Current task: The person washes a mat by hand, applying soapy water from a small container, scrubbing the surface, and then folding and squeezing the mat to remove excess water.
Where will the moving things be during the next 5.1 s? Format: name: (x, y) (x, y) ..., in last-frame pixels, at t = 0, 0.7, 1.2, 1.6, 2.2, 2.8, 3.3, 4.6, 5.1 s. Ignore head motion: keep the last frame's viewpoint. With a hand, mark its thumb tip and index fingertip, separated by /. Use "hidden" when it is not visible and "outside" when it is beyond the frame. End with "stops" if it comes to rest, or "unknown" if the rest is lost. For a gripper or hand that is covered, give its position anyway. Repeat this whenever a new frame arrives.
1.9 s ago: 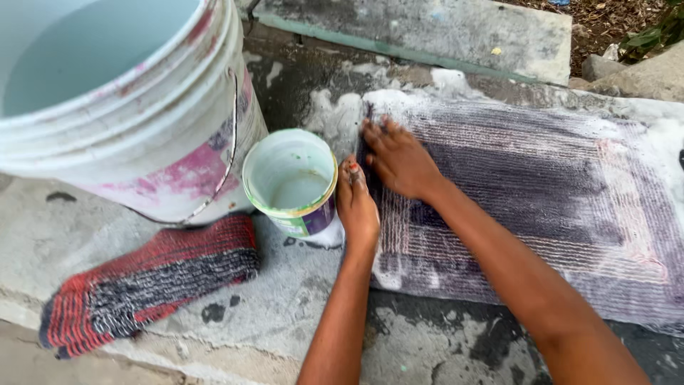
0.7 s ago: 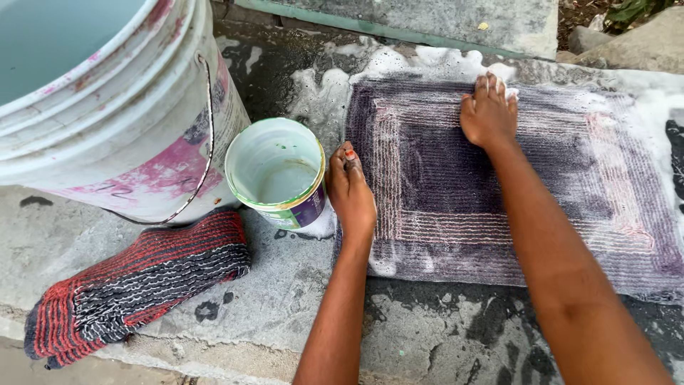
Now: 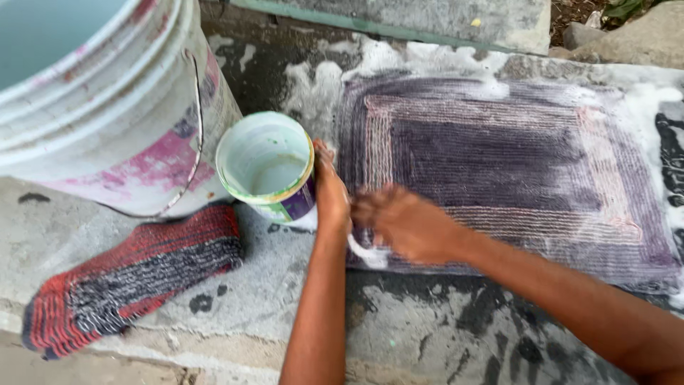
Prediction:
left hand: (316, 148)/(315, 137) (317, 144)/(321, 135) (335, 150)/(334, 134) (361, 161)/(345, 143) (378, 168)/(345, 138) (381, 172)/(357, 150) (459, 182)/(423, 150) (502, 156)/(482, 129) (502, 147)/(483, 118)
right hand: (378, 223)/(362, 199) (380, 295)/(355, 259) (449, 241)/(477, 202) (418, 279)/(410, 236) (435, 246)/(456, 203) (543, 202)/(557, 166) (546, 201)/(561, 167) (571, 194)/(598, 165) (569, 189)/(595, 165)

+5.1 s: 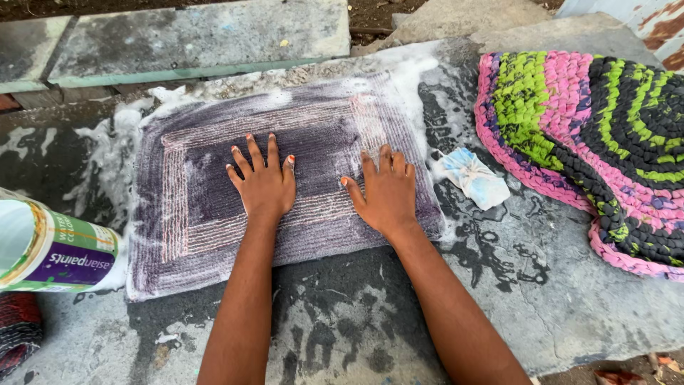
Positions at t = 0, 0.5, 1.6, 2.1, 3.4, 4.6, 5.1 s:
left hand: (289, 158)/(269, 136) (286, 156)/(267, 132) (288, 155)/(270, 131) (303, 177)/(281, 148) stops
right hand: (348, 180)/(367, 151) (374, 161)/(384, 146) (395, 175)/(399, 164) (316, 216)/(320, 189) (356, 192)/(344, 183) (353, 183)/(354, 169) (359, 183)/(368, 188)

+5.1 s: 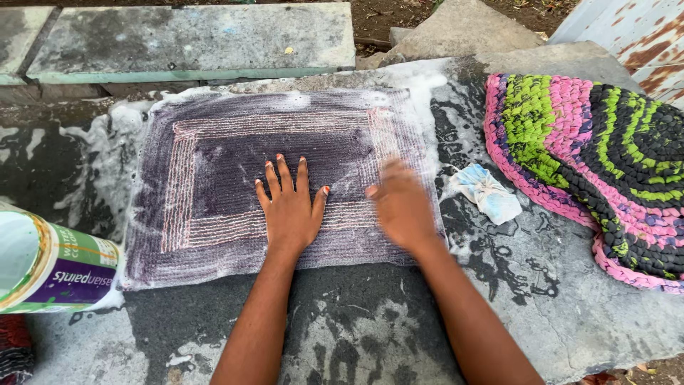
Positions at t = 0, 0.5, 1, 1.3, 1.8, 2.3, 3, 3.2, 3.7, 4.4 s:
purple mat with pink striped border: (280, 184) (280, 184) (280, 184) (280, 184) (280, 184) (286, 182) (261, 186) (264, 186) (261, 183) (258, 181)
left hand: (324, 188)/(298, 160) (322, 187)/(298, 159) (324, 186)/(299, 159) (322, 188)/(298, 159) (326, 186)/(301, 157) (324, 187)/(299, 159) (316, 195)/(296, 166) (315, 194)/(297, 164) (325, 167)/(311, 142) (337, 155)/(303, 128)
right hand: (377, 196)/(382, 201) (365, 192)/(379, 166) (371, 189)/(401, 161) (317, 233)/(342, 183) (379, 181)/(407, 147) (417, 177)/(440, 164) (360, 204)/(350, 181) (359, 208)/(365, 176) (359, 203)/(367, 171) (364, 200)/(368, 165)

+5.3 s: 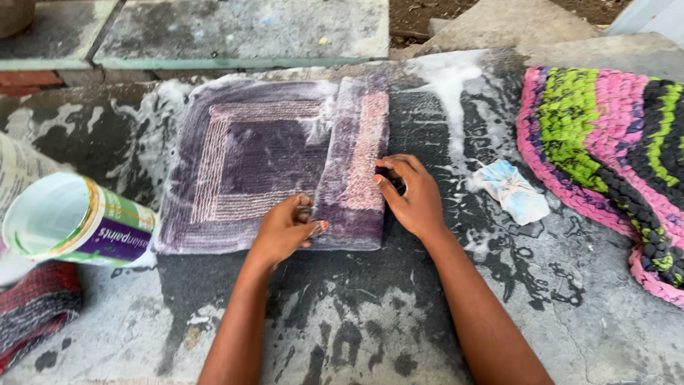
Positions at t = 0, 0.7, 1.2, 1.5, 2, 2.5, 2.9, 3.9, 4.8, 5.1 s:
purple mat with pink striped border: (278, 166) (272, 166) (277, 164) (279, 172) (277, 163) (277, 166) (280, 171) (259, 159) (271, 168) (277, 167)
left hand: (325, 225)/(315, 207) (356, 249)/(362, 242) (349, 245)/(355, 239) (348, 244)/(355, 238) (353, 241)/(355, 237) (357, 236)/(358, 233) (355, 237)/(354, 237) (351, 237)/(350, 237) (361, 242)/(352, 237) (361, 241)/(354, 238)
right hand: (377, 179)/(378, 166) (354, 199)/(348, 169) (346, 115)/(350, 81) (349, 124)/(354, 111) (338, 109)/(334, 81) (328, 182)/(319, 144) (323, 114)/(338, 83) (317, 182)/(317, 145) (320, 155)/(325, 120) (328, 94)/(347, 61)

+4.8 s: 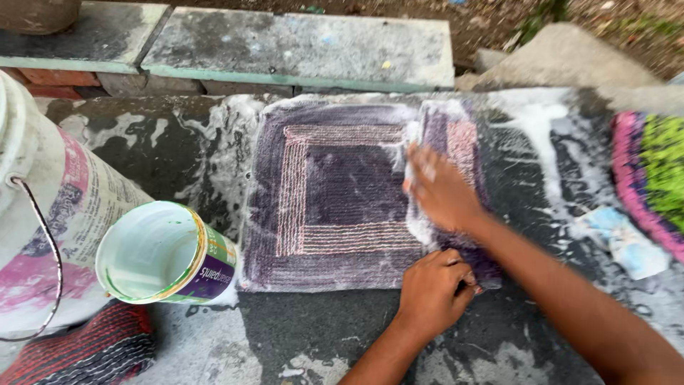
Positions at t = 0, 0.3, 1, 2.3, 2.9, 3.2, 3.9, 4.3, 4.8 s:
purple mat with pink striped border: (366, 197) (368, 196) (363, 190) (359, 198) (359, 191) (360, 195) (317, 196) (321, 193) (328, 199)
left hand: (476, 289)/(467, 284) (478, 289)/(470, 285) (478, 284)/(467, 274) (408, 230)/(408, 216) (430, 245)/(427, 227) (420, 239)/(418, 221) (335, 209)/(313, 196) (338, 217)/(309, 194) (386, 195)/(358, 153)
right hand: (408, 184)/(414, 147) (414, 118)/(435, 85) (440, 122)/(451, 91) (443, 280)/(429, 235) (467, 238)/(493, 197) (472, 241)/(488, 207) (346, 274)/(335, 246) (386, 221)/(402, 187) (423, 195)/(421, 181)

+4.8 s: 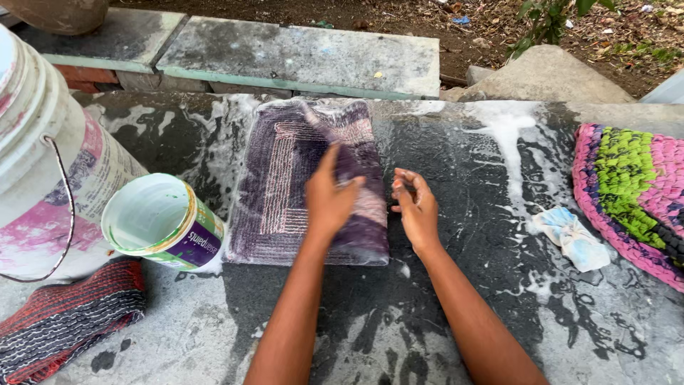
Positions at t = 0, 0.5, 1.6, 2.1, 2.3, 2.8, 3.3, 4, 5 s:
purple mat with pink striped border: (310, 182) (337, 181) (311, 178) (312, 179) (315, 179) (316, 177) (316, 176) (315, 173) (311, 171)
left hand: (361, 180)/(338, 143) (437, 199)/(443, 163) (342, 193)/(322, 175) (344, 232)/(314, 197) (348, 234)/(325, 206) (347, 235)/(325, 207) (346, 230)/(324, 204) (345, 225)/(323, 199) (343, 224)/(322, 198)
right hand: (397, 184)/(396, 172) (470, 162)/(461, 153) (415, 176)/(411, 163) (413, 176)/(410, 165) (405, 173)/(402, 169) (342, 173)/(341, 142) (346, 134)/(360, 108) (331, 108)/(338, 80) (329, 155)/(324, 128)

